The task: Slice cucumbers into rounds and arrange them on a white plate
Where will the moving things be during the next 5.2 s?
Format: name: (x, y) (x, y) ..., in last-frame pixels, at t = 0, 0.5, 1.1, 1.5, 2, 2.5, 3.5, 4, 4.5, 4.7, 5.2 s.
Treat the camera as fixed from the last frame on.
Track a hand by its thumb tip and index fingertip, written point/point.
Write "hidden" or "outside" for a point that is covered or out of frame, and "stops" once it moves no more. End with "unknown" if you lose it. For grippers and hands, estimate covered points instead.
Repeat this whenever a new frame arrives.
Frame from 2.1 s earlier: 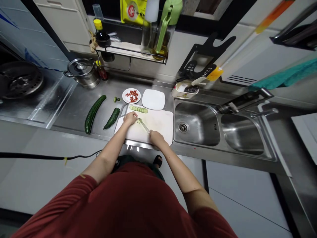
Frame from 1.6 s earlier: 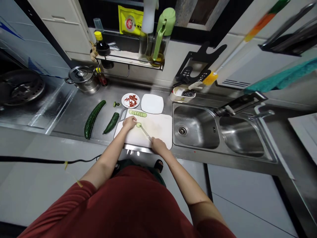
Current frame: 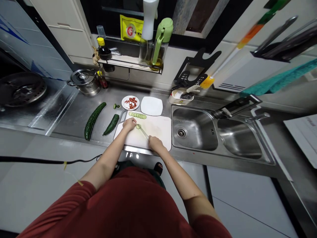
kitchen knife: (145, 133) (148, 137) (156, 136) (156, 135) (156, 135) (156, 134) (156, 134) (153, 134) (147, 136) stops
round cucumber slice: (139, 126) (139, 126) (138, 126) (132, 120) stops
left hand: (137, 124)/(135, 123) (136, 125)/(137, 123) (137, 126)/(137, 125) (130, 120)/(130, 119) (127, 120)/(129, 119) (141, 119)/(141, 116) (140, 122)/(140, 121) (136, 125)/(137, 124) stops
right hand: (151, 141)/(149, 141) (153, 146)/(153, 145) (159, 142)/(160, 143) (158, 141)/(160, 141) (159, 141)/(159, 142) (159, 141)/(159, 142) (159, 141)/(159, 142) (157, 142)/(157, 143) (152, 144)/(152, 144) stops

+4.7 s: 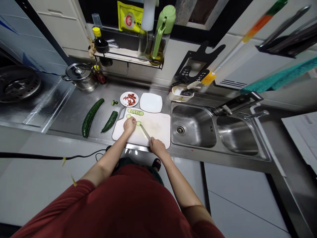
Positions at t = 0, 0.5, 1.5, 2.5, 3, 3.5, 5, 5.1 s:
kitchen knife: (146, 133) (146, 133) (144, 130) (145, 130) (145, 130) (146, 132) (155, 130) (155, 130)
round cucumber slice: (139, 123) (139, 123) (139, 123) (139, 123) (139, 123) (139, 123) (136, 121) (133, 120)
right hand: (151, 141)/(151, 142) (151, 141)/(151, 141) (150, 138)/(149, 138) (150, 137)/(149, 137) (151, 138)/(149, 137) (151, 140)/(150, 140) (157, 138)/(158, 138) (157, 137)/(158, 138)

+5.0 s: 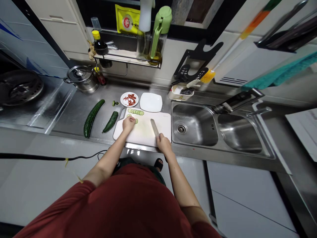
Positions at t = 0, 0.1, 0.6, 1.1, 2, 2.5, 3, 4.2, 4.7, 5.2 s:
kitchen knife: (156, 130) (155, 130) (156, 130) (156, 130) (156, 130) (156, 129) (150, 132) (146, 133) stops
round cucumber slice: (136, 121) (134, 120) (129, 118) stops
round cucumber slice: hidden hidden hidden hidden (142, 114) (141, 122) stops
left hand: (135, 121)/(134, 120) (132, 120)/(132, 118) (127, 118)/(127, 116) (129, 117)/(130, 116) (140, 114)/(141, 112) (139, 122)/(139, 120) (137, 122)/(137, 121) stops
right hand: (158, 137)/(159, 137) (158, 136)/(159, 137) (158, 137)/(159, 138) (158, 137)/(159, 138) (158, 136)/(159, 138) (158, 136)/(159, 137) (154, 139)/(155, 139) (152, 142)/(151, 142) (151, 139)/(149, 138) (152, 143)/(151, 141)

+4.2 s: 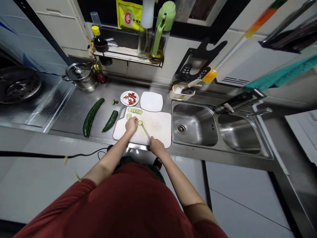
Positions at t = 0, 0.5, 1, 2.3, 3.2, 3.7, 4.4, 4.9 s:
kitchen knife: (147, 133) (145, 130) (146, 132) (145, 130) (145, 130) (147, 133) (151, 131) (157, 127)
right hand: (152, 142)/(151, 141) (151, 139)/(149, 137) (152, 143)/(151, 141) (151, 139)/(149, 137) (151, 140)/(149, 138) (153, 144)/(152, 143) (154, 141)/(155, 141) (158, 135)/(159, 135)

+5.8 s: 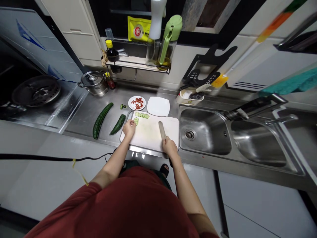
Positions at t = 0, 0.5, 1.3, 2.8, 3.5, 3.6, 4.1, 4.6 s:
kitchen knife: (162, 132) (162, 132) (162, 131) (160, 131) (155, 136) (155, 136) (155, 138) (154, 135)
round cucumber slice: hidden hidden (148, 116) (148, 127) stops
left hand: (134, 124)/(134, 122) (133, 124)/(134, 123) (147, 118)/(147, 114) (145, 125)/(147, 124) stops
right hand: (165, 140)/(165, 140) (164, 140)/(165, 140) (164, 140)/(164, 140) (163, 139)/(163, 139) (159, 144)/(159, 144) (158, 144)/(159, 144) (161, 147)/(160, 147) (159, 144)/(157, 143)

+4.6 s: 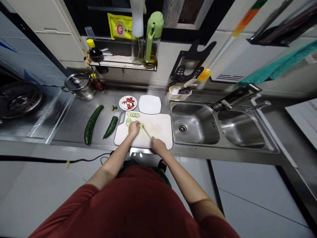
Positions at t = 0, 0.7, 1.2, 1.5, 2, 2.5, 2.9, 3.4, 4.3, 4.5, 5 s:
kitchen knife: (148, 134) (149, 135) (149, 136) (147, 133) (147, 132) (148, 133) (148, 134) (147, 133) (148, 133) (148, 134) (156, 134)

